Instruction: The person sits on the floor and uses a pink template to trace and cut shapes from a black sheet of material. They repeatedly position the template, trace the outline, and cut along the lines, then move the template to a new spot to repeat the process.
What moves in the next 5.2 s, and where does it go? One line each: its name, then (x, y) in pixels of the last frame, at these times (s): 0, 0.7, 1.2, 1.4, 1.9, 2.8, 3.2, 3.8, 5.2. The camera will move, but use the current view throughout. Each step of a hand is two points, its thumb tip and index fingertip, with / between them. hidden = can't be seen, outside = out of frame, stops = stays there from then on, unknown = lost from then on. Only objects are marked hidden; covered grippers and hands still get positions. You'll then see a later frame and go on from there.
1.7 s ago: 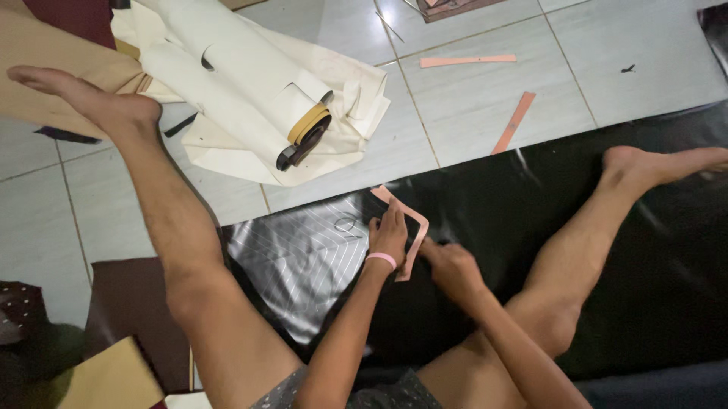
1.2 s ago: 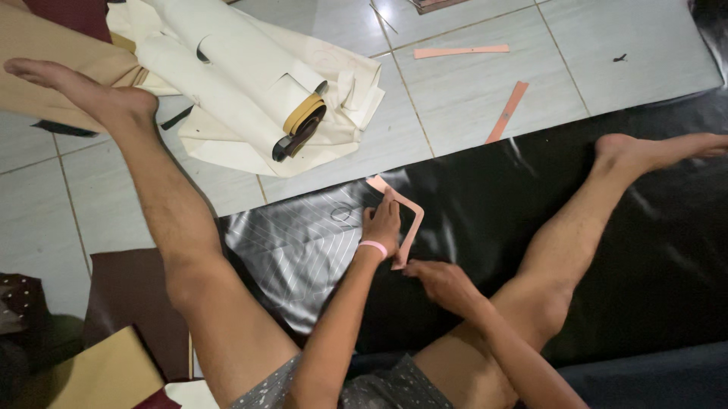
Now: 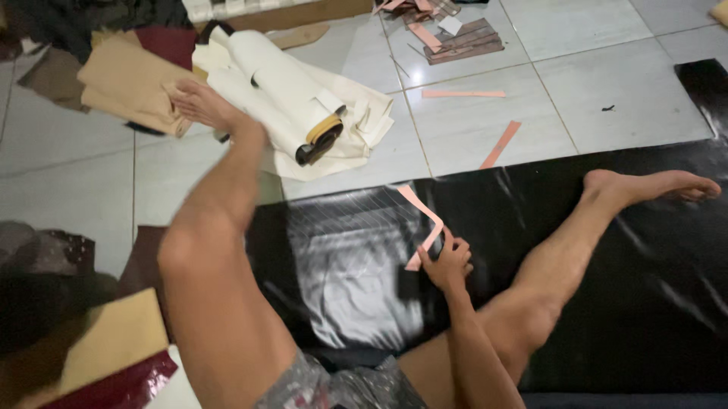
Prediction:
pink V-shaped template: (439, 224) (424, 226) (412, 249) (414, 234) (400, 247) (393, 246) (392, 246) (392, 245) (392, 234)
left hand: (188, 83)/(170, 83) (158, 85)/(196, 76) (157, 109)/(201, 91) (166, 110)/(220, 92) (348, 259)/(338, 231) (366, 288)/(366, 225) (366, 288)/(367, 224) (367, 288)/(367, 223) (373, 284)/(407, 249)
right hand: (416, 252)/(445, 227) (401, 255)/(424, 238) (393, 269)/(406, 256) (396, 257)/(418, 241) (383, 283)/(409, 245) (377, 283)/(399, 246) (377, 284)/(399, 247) (377, 284)/(399, 245) (385, 275)/(376, 271)

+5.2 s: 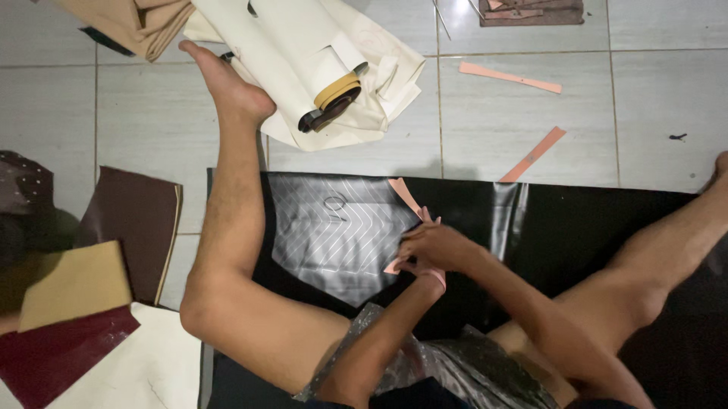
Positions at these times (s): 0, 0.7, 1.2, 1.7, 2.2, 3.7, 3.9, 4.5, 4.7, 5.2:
pink V-shaped template: (425, 220) (432, 234) (430, 231) (430, 230) (435, 226) (449, 230) (448, 229) (447, 227) (448, 227) (450, 221)
thin silver marking pen: hidden (404, 184) (411, 187) (389, 279) (416, 273) hidden hidden hidden (509, 213) (483, 201)
left hand: (400, 269)/(438, 237) (417, 246)/(417, 213) (395, 274)/(409, 211) (395, 269)/(409, 214) (403, 271)/(415, 220) (412, 271)/(422, 204) (412, 271)/(421, 203) (421, 253)/(438, 210) (429, 270)/(459, 240) (419, 268)/(456, 237)
right hand: (415, 263)/(406, 258) (416, 184)/(403, 181) (425, 194)/(415, 187) (396, 292)/(389, 287) (437, 279)/(429, 274) (426, 269)/(454, 230) (426, 268)/(453, 229) (430, 266)/(454, 230) (485, 221)/(492, 212) (433, 248)/(433, 235)

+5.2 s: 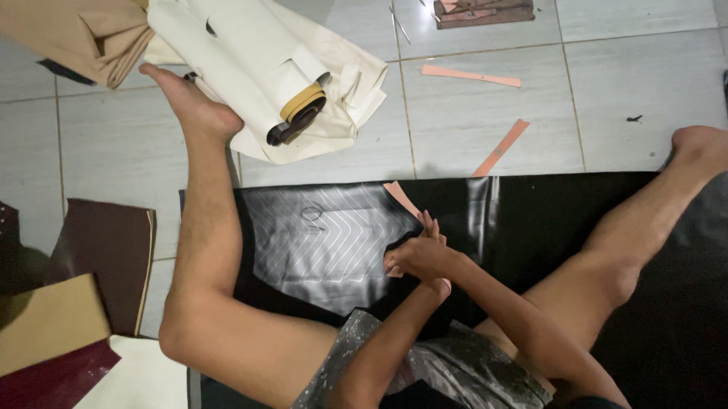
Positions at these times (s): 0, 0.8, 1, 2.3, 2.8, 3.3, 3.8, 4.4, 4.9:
pink V-shaped template: (425, 223) (421, 226) (428, 228) (430, 224) (430, 222) (430, 224) (442, 225) stops
thin silver marking pen: (454, 200) (410, 183) (399, 179) (436, 221) (403, 275) (437, 251) hidden hidden hidden
left hand: (399, 272)/(433, 238) (418, 240)/(423, 217) (426, 232)/(409, 211) (399, 271)/(425, 223) (400, 269)/(423, 223) (402, 274)/(423, 216) (407, 271)/(409, 206) stops
right hand: (412, 250)/(412, 238) (399, 183)/(386, 182) (411, 183)/(401, 183) (449, 233)/(440, 224) (414, 286)/(401, 281) (450, 258)/(443, 256) (421, 267)/(446, 223) stops

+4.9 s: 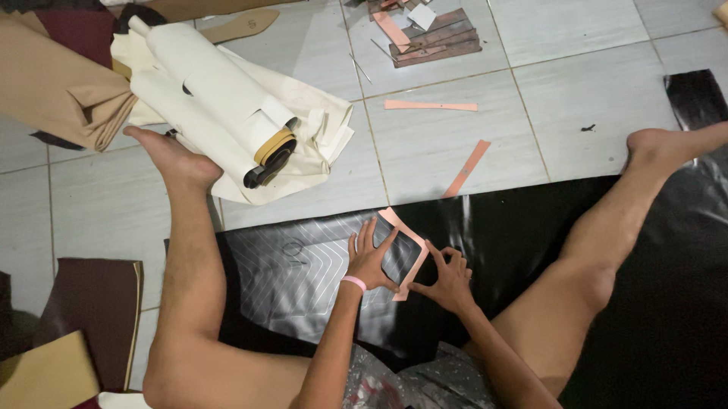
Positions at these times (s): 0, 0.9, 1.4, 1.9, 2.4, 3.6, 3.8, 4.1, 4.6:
pink V-shaped template: (425, 247) (426, 240) (426, 244) (425, 241) (425, 243) (427, 245) (427, 243) (428, 246) (455, 256)
thin silver marking pen: hidden hidden hidden hidden hidden (429, 255) (403, 293) (403, 300) hidden
wide salmon-pink strip with a gray mark: (468, 168) (468, 168) (468, 168) (468, 168) (468, 168) (468, 168) (468, 168) (468, 168) (490, 173)
left hand: (398, 297)/(397, 228) (412, 298)/(438, 263) (410, 299)/(443, 262) (407, 294)/(445, 255) (421, 259)/(421, 243) (403, 295)/(406, 236) (405, 290)/(407, 239) (403, 290)/(409, 237) (428, 308)/(437, 248)
right hand: (410, 289)/(429, 242) (405, 294)/(403, 287) (410, 295)/(405, 289) (439, 252)/(426, 249) (393, 215)/(391, 212) (444, 263)/(430, 255) (417, 304)/(405, 300) (419, 307)/(409, 308) (464, 224)/(463, 208)

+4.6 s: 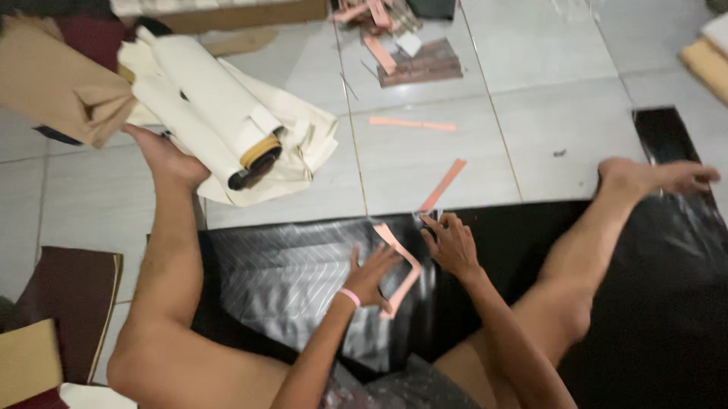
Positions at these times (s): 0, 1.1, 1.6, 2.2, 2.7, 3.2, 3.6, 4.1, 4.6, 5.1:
pink V-shaped template: (416, 267) (399, 256) stops
wide salmon-pink strip with a gray mark: (444, 185) (451, 160) stops
left hand: (387, 316)/(400, 258) (373, 296)/(371, 239) (372, 294)/(371, 234) (370, 296)/(374, 233) (386, 281)/(394, 242) (375, 295)/(403, 263) (380, 295)/(406, 265) (389, 291)/(413, 255) (403, 265)/(407, 254) (375, 298)/(397, 247)
right hand: (426, 236)/(426, 220) (379, 293)/(405, 254) (379, 290)/(402, 250) (379, 291)/(404, 252) (389, 289)/(409, 255) (379, 281)/(373, 272) (378, 293)/(373, 289) (386, 231)/(384, 233) (391, 211)/(380, 211) (408, 223)/(401, 214)

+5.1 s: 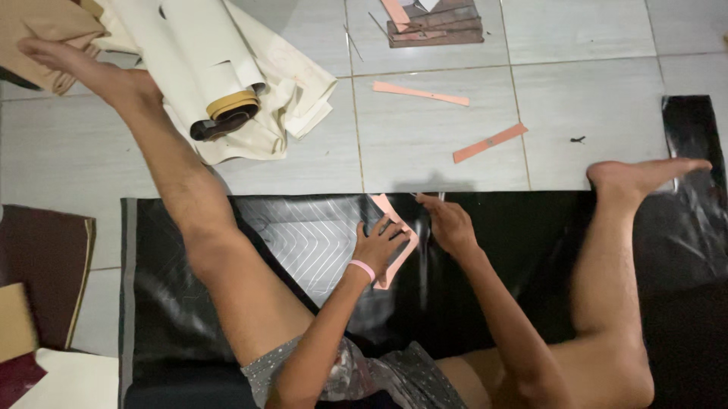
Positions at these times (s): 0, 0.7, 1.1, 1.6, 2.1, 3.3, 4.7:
pink V-shaped template: (413, 239) (413, 236) (411, 235) (425, 237) (434, 239) (430, 237) (428, 232)
thin silver marking pen: (417, 197) (390, 255) (375, 285) (440, 262) hidden hidden hidden
left hand: (383, 286)/(409, 234) (382, 283)/(408, 230) (380, 283)/(406, 232) (394, 287)/(419, 232) (399, 281)/(399, 216) (403, 283)/(405, 215) (403, 270)/(435, 234)
right hand: (426, 212)/(419, 201) (418, 271)/(405, 255) (394, 299)/(379, 296) (445, 253)/(443, 253) (414, 278)/(437, 235) (409, 278)/(434, 232) (412, 278)/(411, 267)

